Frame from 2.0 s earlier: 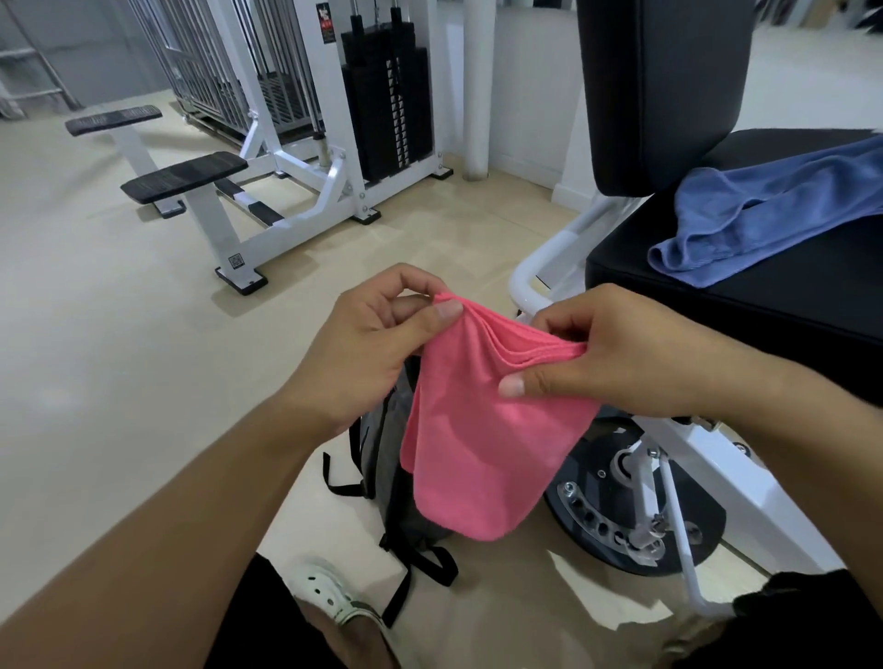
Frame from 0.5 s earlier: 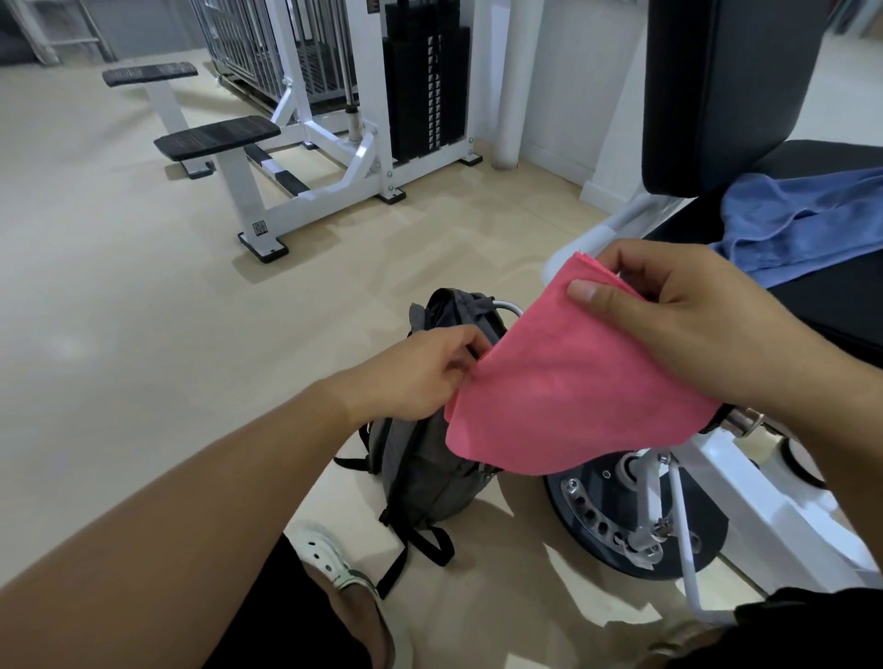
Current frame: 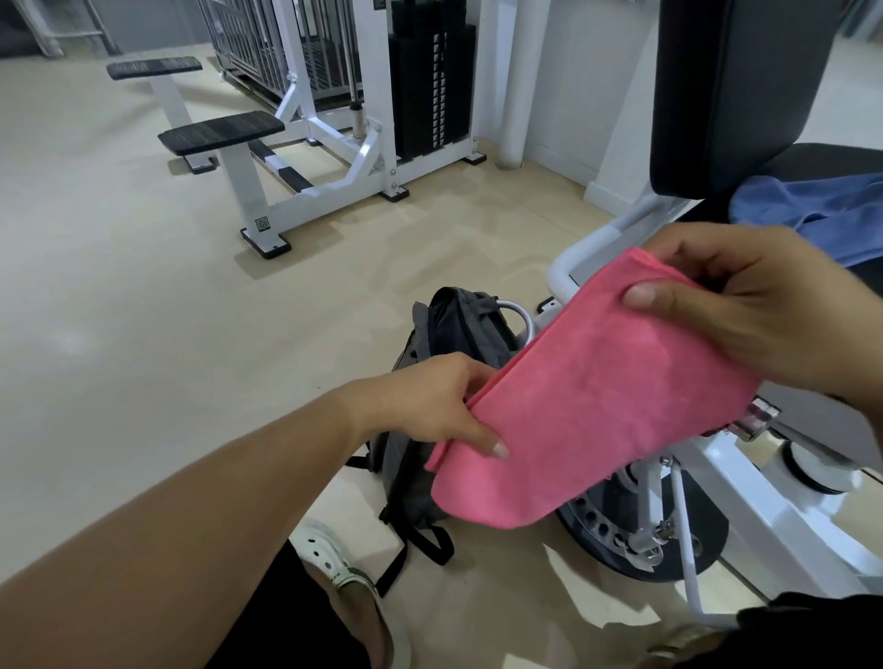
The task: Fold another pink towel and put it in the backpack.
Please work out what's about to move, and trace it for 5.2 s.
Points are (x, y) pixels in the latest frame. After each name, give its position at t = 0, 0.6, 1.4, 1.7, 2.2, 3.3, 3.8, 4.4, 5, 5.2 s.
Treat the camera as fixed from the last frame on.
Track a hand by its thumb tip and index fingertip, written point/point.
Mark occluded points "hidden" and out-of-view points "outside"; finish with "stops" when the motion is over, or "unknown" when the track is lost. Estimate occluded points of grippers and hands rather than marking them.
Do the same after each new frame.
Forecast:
pink towel: (590, 393) (564, 335) (499, 370) (493, 369) (495, 361) (499, 384) (489, 385) (519, 282) (512, 331) (490, 376)
left hand: (505, 451)/(516, 411) (433, 302)/(429, 296) (484, 313)/(490, 312) (479, 317)/(495, 324) (458, 316)/(472, 298) (497, 331)/(505, 322) (491, 330)/(485, 323) (339, 242)/(345, 233) (354, 252)/(367, 239) (415, 280)/(429, 258)
right hand: (627, 289)/(604, 291) (660, 236)/(658, 253) (538, 319)/(509, 296) (471, 359)/(499, 319) (534, 304)/(538, 324) (508, 326)/(503, 328) (494, 341)/(500, 338) (662, 230)/(651, 225) (645, 234)/(633, 264) (550, 286)/(550, 313)

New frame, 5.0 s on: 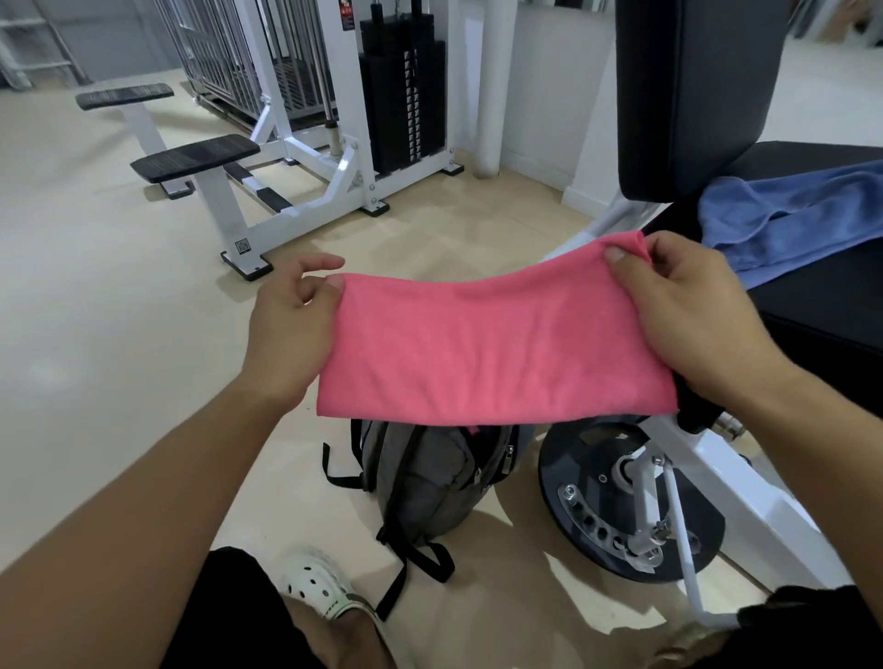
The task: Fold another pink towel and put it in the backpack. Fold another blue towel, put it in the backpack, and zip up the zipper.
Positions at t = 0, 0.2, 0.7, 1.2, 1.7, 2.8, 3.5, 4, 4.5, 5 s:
pink towel: (494, 345) (476, 392) (478, 429) (475, 415) (475, 432) (456, 421) (463, 439) (472, 379) (425, 378) (430, 391)
gray backpack: (435, 466) (435, 466) (435, 466) (435, 466) (435, 466) (435, 466) (435, 466) (426, 437) (408, 436) (406, 438)
left hand: (331, 275)/(344, 261) (394, 300)/(406, 277) (442, 358)/(456, 325) (440, 362)/(452, 326) (453, 428)/(446, 364) (413, 395)/(446, 380) (456, 391)/(442, 390) (425, 396)/(421, 364) (380, 427)/(386, 374) (388, 419)/(395, 366)
right hand: (617, 242)/(608, 272) (527, 299)/(530, 324) (459, 378)/(481, 368) (443, 407)/(469, 372) (516, 417)/(464, 378) (470, 483)/(449, 398) (456, 420)/(445, 412) (491, 368)/(481, 334) (452, 392)/(445, 355) (447, 405)/(450, 380)

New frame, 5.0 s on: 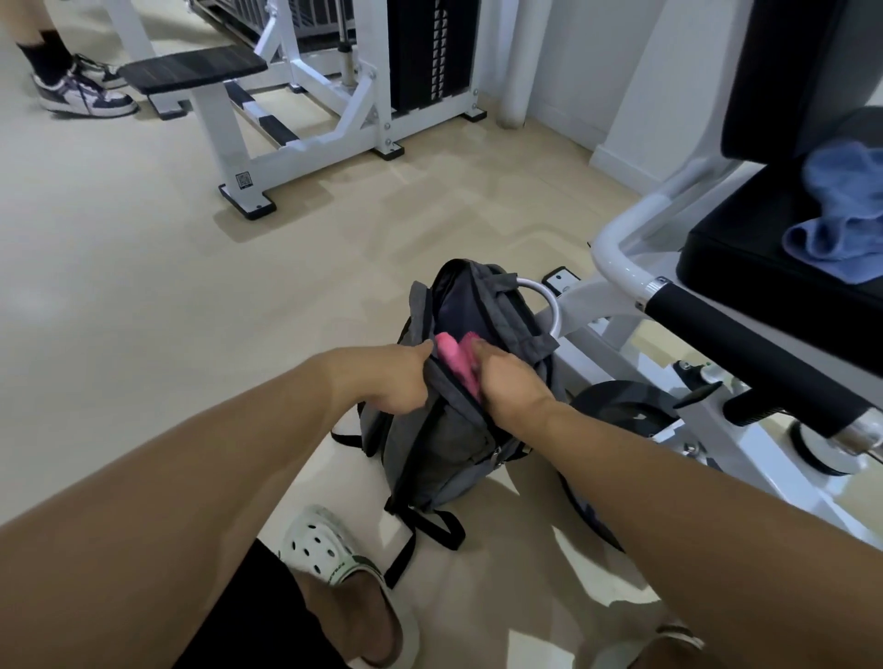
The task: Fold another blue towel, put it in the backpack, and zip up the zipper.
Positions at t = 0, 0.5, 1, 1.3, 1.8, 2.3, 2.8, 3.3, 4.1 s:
pink towel: (458, 359) (540, 379) (540, 379) (540, 379) (540, 379) (540, 379) (540, 379) (540, 379) hidden
blue towel: (842, 214) (842, 214) outside outside (798, 242) (515, 398) (517, 429) (482, 446) (500, 403)
gray backpack: (448, 414) (477, 413) (534, 417) stops
left hand: (417, 388)/(425, 329) (482, 330)/(487, 291) (633, 293)/(641, 254) (671, 291)/(679, 221) (563, 234)/(570, 255) (416, 181)/(428, 190) (465, 255)/(456, 275) (464, 259)/(417, 292) (507, 295)/(503, 301)
right hand: (475, 374)/(477, 348) (545, 272)/(554, 207) (795, 240)/(840, 233) (752, 227)/(741, 241) (626, 330)/(642, 266) (528, 404)/(561, 393) (506, 406)/(534, 441) (508, 398)/(523, 437) (545, 343)/(541, 337)

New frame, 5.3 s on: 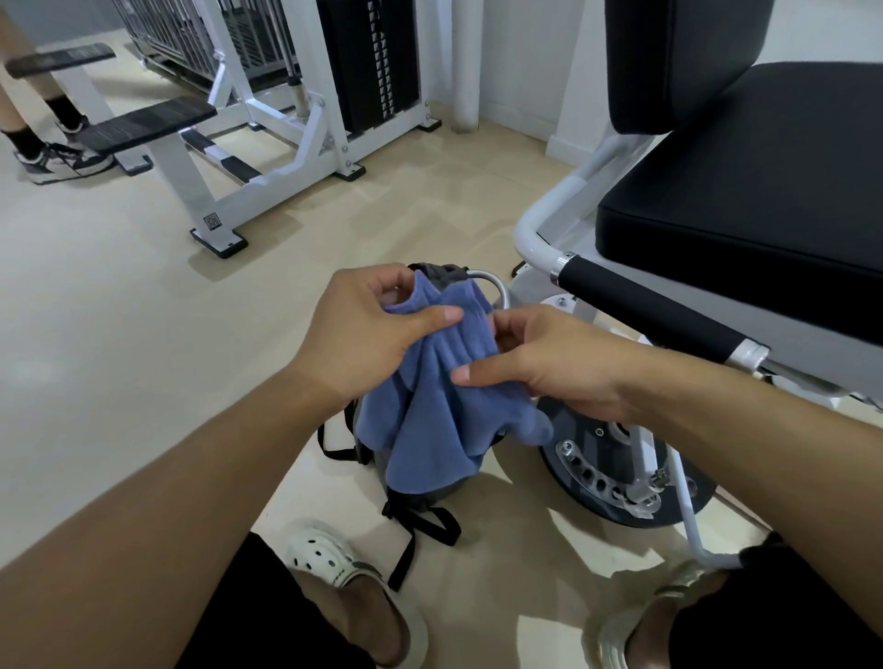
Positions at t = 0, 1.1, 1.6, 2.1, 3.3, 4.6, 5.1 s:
blue towel: (441, 393) (439, 407) (448, 410) (453, 412) (396, 369) (450, 402) (464, 362)
left hand: (455, 309)/(425, 318) (446, 307)/(466, 306) (450, 311)/(481, 308) (459, 319)/(488, 312) (335, 224)/(367, 242) (291, 249)/(312, 275) (298, 243)/(326, 261)
right hand: (457, 380)/(462, 363) (463, 324)/(482, 332) (470, 307)/(481, 328) (474, 308)/(478, 328) (435, 432)/(446, 339) (534, 302)/(544, 301) (573, 262)/(580, 246)

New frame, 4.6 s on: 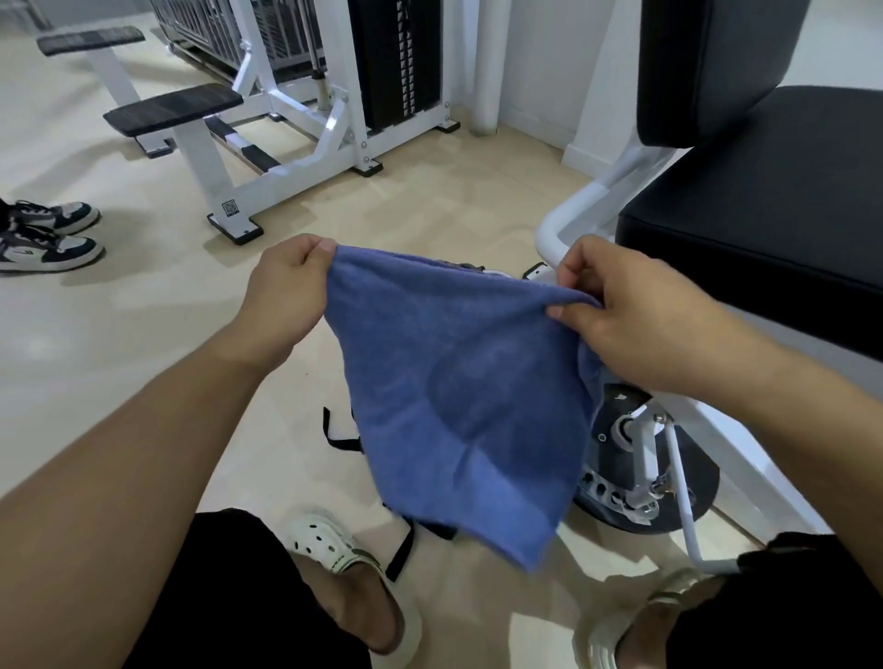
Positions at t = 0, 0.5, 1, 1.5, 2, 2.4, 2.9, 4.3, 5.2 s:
blue towel: (466, 393) (482, 355) (526, 372) (522, 366) (480, 397) (487, 409) (473, 382) (545, 394) (555, 323)
left hand: (322, 237)/(338, 264) (329, 231)/(354, 250) (369, 300)/(380, 288) (405, 300)/(408, 286) (468, 324)/(467, 303) (476, 324)/(477, 309) (450, 296)/(438, 265) (493, 389)/(497, 357) (411, 315)/(396, 321)
right hand: (556, 301)/(566, 301) (595, 265)/(602, 250) (635, 324)/(652, 297) (580, 332)/(596, 308) (502, 337)/(519, 348) (499, 328)/(516, 337) (502, 356)/(540, 345) (511, 300)/(553, 332) (651, 219)/(690, 247)

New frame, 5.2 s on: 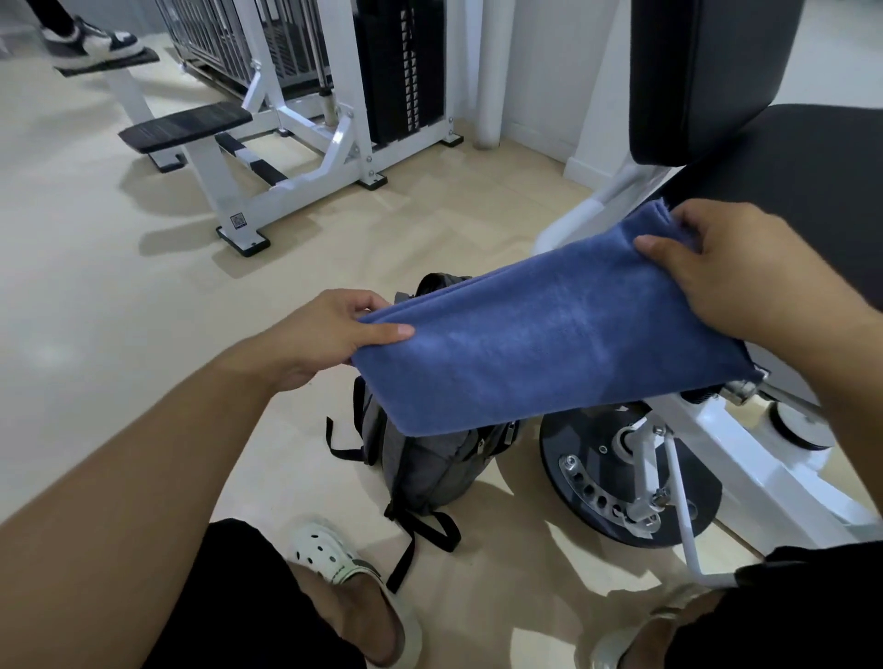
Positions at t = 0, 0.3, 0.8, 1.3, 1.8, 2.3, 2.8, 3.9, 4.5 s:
blue towel: (552, 338) (502, 330) (473, 374) (484, 388) (473, 383) (471, 406) (485, 381) (450, 388) (476, 383)
left hand: (413, 329)/(398, 334) (426, 302)/(416, 301) (449, 307)/(457, 305) (464, 326)/(461, 319) (436, 341)/(446, 315) (448, 340)/(455, 300) (462, 385)/(453, 338) (462, 327)/(466, 323) (472, 371)/(428, 377)
right hand: (643, 238)/(681, 266) (557, 275)/(583, 298) (474, 344)/(482, 328) (464, 357)/(486, 357) (499, 319)/(494, 351) (464, 359)/(455, 352) (494, 321)/(479, 328) (481, 309)/(494, 317) (521, 293)/(522, 304)

